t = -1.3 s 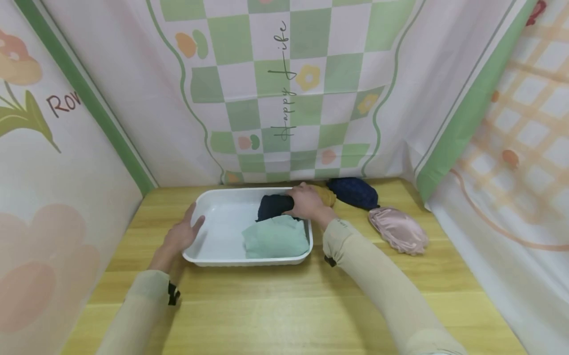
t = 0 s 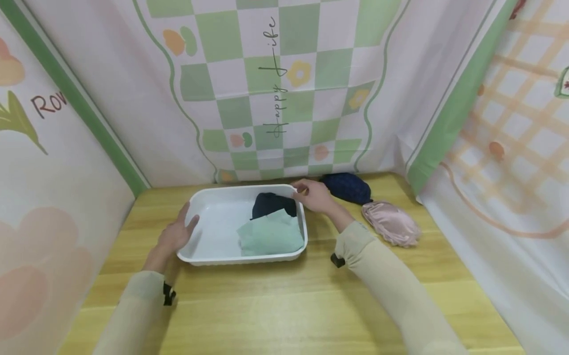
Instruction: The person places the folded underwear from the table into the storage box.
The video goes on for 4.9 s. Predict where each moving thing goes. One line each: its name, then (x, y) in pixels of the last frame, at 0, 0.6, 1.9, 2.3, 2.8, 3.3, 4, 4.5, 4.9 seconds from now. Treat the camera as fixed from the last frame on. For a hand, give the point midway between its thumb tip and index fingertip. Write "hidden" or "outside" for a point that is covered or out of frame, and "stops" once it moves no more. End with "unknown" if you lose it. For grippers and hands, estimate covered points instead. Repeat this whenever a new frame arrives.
right hand: (305, 190) (317, 190) (350, 194) (360, 193) (373, 194) (388, 197) (403, 201) (410, 203) (411, 205)

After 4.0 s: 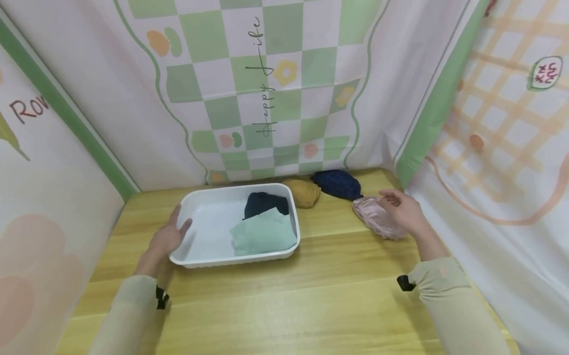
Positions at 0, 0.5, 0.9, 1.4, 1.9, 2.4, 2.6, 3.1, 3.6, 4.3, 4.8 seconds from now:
pink satin folded underwear: (379, 217) (379, 217) (379, 217) (379, 217) (378, 218) (376, 217) (375, 218) (372, 216) (367, 209) (359, 200) (349, 195)
right hand: (391, 195) (398, 197) (399, 199) (400, 204) (399, 210) (396, 213) (394, 217) (390, 219) (385, 213) (377, 207) (368, 201)

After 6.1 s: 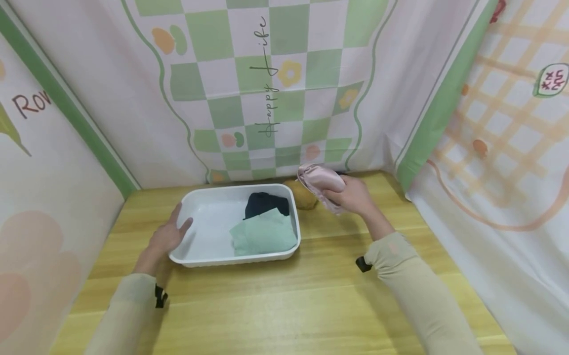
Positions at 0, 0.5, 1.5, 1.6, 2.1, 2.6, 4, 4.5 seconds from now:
pink satin folded underwear: (321, 184) (309, 184) (285, 184) (282, 186) (275, 187) (267, 189) (265, 202) (266, 203)
right hand: (340, 190) (330, 190) (305, 189) (304, 189) (296, 189) (287, 190) (287, 193) (290, 186)

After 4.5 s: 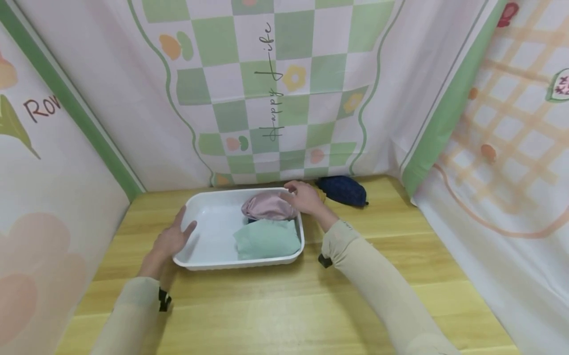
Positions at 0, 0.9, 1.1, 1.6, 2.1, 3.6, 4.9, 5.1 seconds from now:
mustard yellow folded underwear: (320, 195) (320, 195) (320, 195) (320, 195) (320, 195) (320, 195) (304, 185) (303, 186)
right hand: (294, 189) (301, 185) (304, 183) (310, 181) (316, 182) (321, 189) (318, 195) (318, 197)

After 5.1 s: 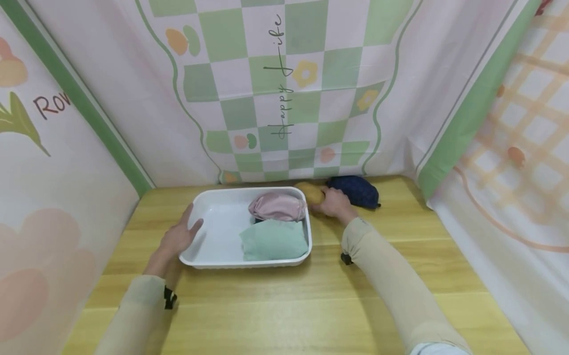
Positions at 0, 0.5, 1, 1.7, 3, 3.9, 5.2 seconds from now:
mustard yellow folded underwear: (310, 194) (311, 193) (314, 191) (318, 189) (318, 179) (298, 176) (256, 180)
right hand: (328, 198) (330, 199) (335, 201) (339, 201) (337, 192) (319, 189) (285, 190)

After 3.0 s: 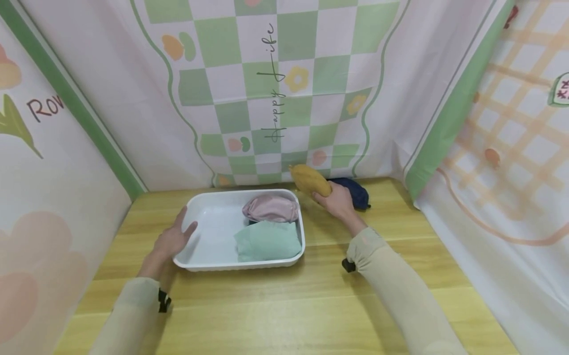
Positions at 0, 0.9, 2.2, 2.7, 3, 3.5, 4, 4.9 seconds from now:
mustard yellow folded underwear: (310, 180) (291, 177) (251, 181) (239, 183) (231, 187) (221, 195) (214, 201) (212, 211)
right hand: (329, 193) (311, 190) (279, 191) (266, 192) (258, 195) (249, 201) (243, 204) (237, 208)

